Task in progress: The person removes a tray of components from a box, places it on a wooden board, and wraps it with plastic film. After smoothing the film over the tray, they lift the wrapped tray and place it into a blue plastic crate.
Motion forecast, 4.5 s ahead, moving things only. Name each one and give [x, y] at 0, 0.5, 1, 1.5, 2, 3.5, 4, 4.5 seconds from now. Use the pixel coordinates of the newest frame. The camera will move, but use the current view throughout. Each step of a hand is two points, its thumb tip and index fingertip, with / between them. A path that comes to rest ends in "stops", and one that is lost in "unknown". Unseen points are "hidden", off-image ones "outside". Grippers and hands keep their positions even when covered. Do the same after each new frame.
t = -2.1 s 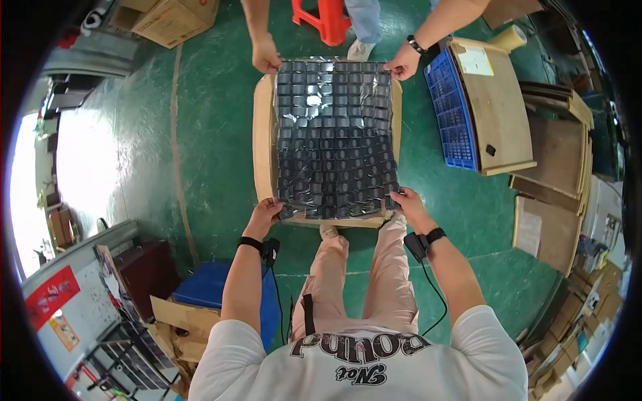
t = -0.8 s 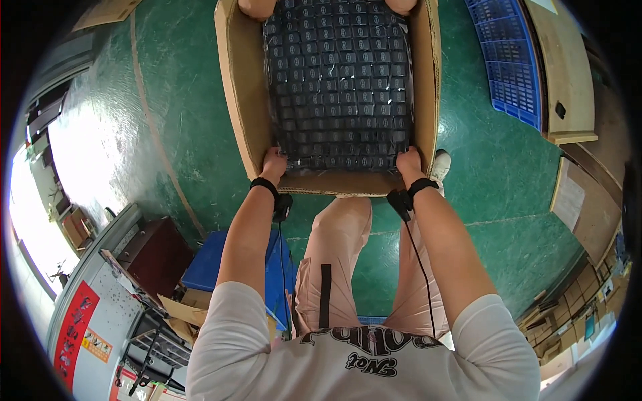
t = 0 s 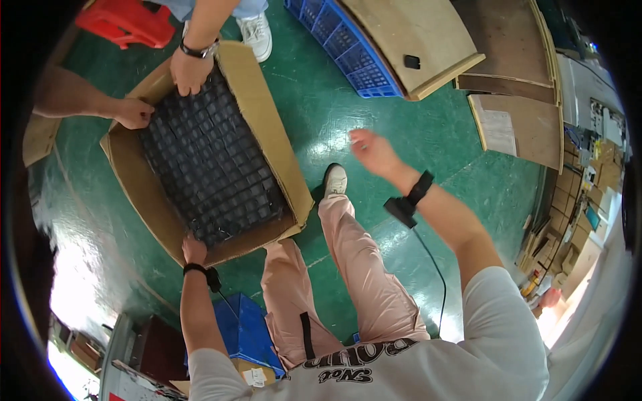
film-wrapped sheet of black components: [211, 160] [214, 173] stops
small black component: [411, 62] [411, 63] [324, 153] [242, 285] [229, 281] [210, 236] hidden hidden
left hand: [197, 241]/[193, 233] [214, 264]/[205, 254] [243, 259]/[235, 248] [234, 286]/[236, 277] [226, 293]/[227, 286] [257, 316]/[258, 311] [242, 329]/[242, 325] [270, 320]/[273, 320]
right hand: [355, 147]/[353, 138] [417, 69]/[416, 52] [324, 167]/[323, 148] [243, 286]/[246, 288] [226, 275]/[232, 278] [217, 234]/[217, 232] [380, 235]/[382, 234] [473, 253]/[472, 256]

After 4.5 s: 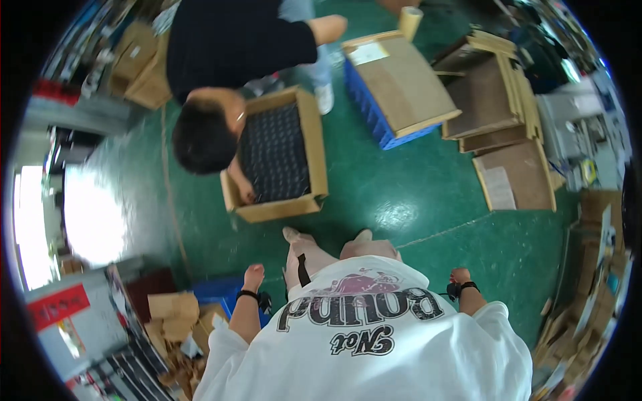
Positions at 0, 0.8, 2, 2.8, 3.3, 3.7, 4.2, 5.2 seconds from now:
wooden board with paper label: [400, 84] [400, 84] [392, 87] [445, 69] [554, 187] [544, 209] [524, 180] [518, 166]
left hand: [262, 269]/[263, 272] [291, 176]/[290, 182] [347, 306]/[347, 308] [286, 210]/[289, 211] [338, 174]/[336, 175] [388, 169]/[388, 172] [404, 145]/[405, 151] [401, 235]/[405, 237]
right hand: [451, 275]/[451, 278] [452, 217]/[452, 221] [420, 128]/[418, 133] [481, 88]/[478, 90] [562, 216]/[561, 214] [544, 214]/[545, 213] [531, 198]/[531, 196] [511, 149]/[512, 152]

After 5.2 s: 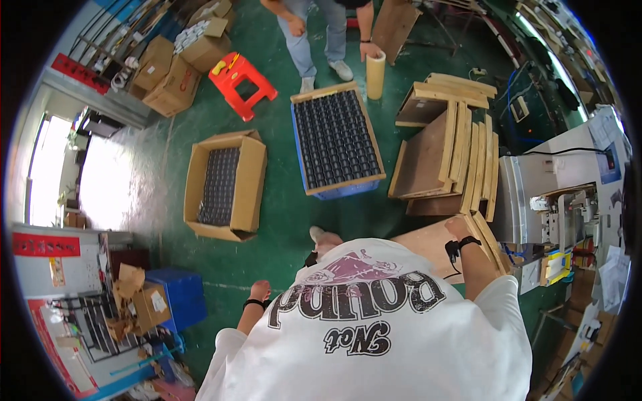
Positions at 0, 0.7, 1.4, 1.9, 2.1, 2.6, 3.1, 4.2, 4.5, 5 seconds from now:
wooden board with paper label: [441, 249] [404, 226] stops
yellowish roll of plastic film: [375, 75] [375, 75] [301, 31] [290, 56] [286, 61] [299, 62] [294, 58] hidden hidden hidden
clear plastic film sheet: hidden hidden hidden hidden hidden outside [292, 42] [329, 130] [333, 139] [335, 148]
left hand: [266, 282]/[269, 285] [187, 151]/[186, 153] [228, 59]/[225, 53] [244, 52]/[242, 45] [254, 42]/[252, 34] [267, 22]/[260, 8] [239, 50]/[241, 46] [304, 175]/[307, 170] [314, 189]/[316, 185] [318, 194]/[319, 190]
right hand: [447, 225]/[450, 229] [445, 147]/[446, 150] [338, 14]/outside [339, 16]/[329, 4] [334, 14]/[329, 7] outside [347, 11]/[346, 11] [379, 156]/[379, 154] [381, 169]/[381, 168] [381, 178]/[381, 176]

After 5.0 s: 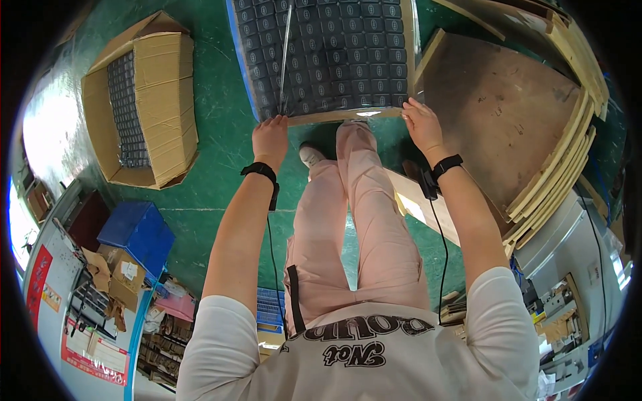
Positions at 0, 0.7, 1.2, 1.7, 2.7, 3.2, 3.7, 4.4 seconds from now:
clear plastic film sheet: [326, 55] [322, 55] [321, 51] [323, 51] [305, 39] stops
left hand: [282, 129]/[284, 117] [290, 130]/[281, 119] [289, 135]/[281, 121] [287, 134]/[280, 119] [257, 150]/[242, 140] [258, 168]/[250, 157] [232, 210]/[224, 202] [242, 237]/[236, 231]
right hand: [407, 116]/[406, 110] [400, 121]/[403, 109] [385, 116]/[385, 110] [340, 126]/[334, 115] [397, 124]/[388, 110] [404, 125]/[394, 112] [400, 126]/[396, 109] [401, 127]/[398, 110]

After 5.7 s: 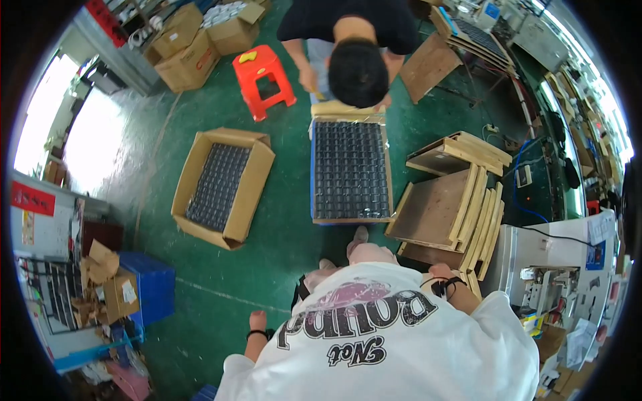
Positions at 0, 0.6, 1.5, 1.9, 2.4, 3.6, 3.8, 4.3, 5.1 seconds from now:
left hand: [265, 313]/[263, 312] [259, 313]/[255, 312] [258, 290]/[256, 291] [260, 295]/[257, 295] [259, 292]/[257, 292] [266, 286]/[263, 284] [264, 277]/[261, 278] [245, 307]/[242, 309] [175, 291]/[175, 292]
right hand: [432, 274]/[433, 274] [410, 243]/[411, 247] [418, 259]/[419, 263] [417, 259]/[419, 263] [416, 260]/[417, 262] [425, 266]/[428, 268] [427, 268]/[431, 268] [381, 201]/[382, 200] [329, 233]/[330, 235]

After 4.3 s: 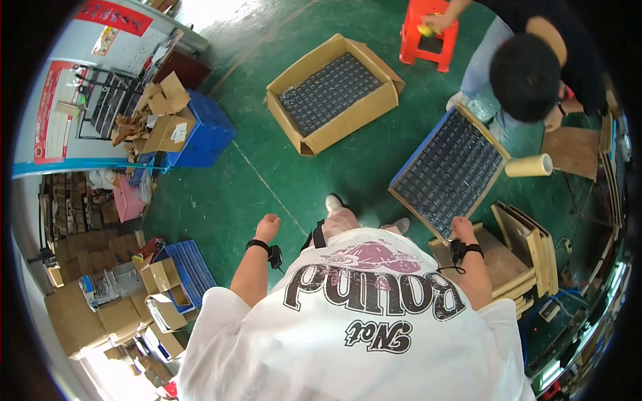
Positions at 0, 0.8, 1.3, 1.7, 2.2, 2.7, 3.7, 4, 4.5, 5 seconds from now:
left hand: [276, 221]/[272, 220] [220, 164]/[219, 165] [219, 88]/[219, 88] [289, 70]/[290, 69] [298, 70]/[300, 62] [298, 68]/[300, 61] unknown
right hand: [452, 225]/[453, 224] [392, 212]/[392, 215] [305, 69]/[308, 69] [295, 131]/[299, 134] [284, 102]/[286, 104] [283, 102]/[286, 105] [285, 100]/[288, 102] [291, 101]/[293, 102] [291, 100]/[293, 101] [285, 102]/[286, 103]

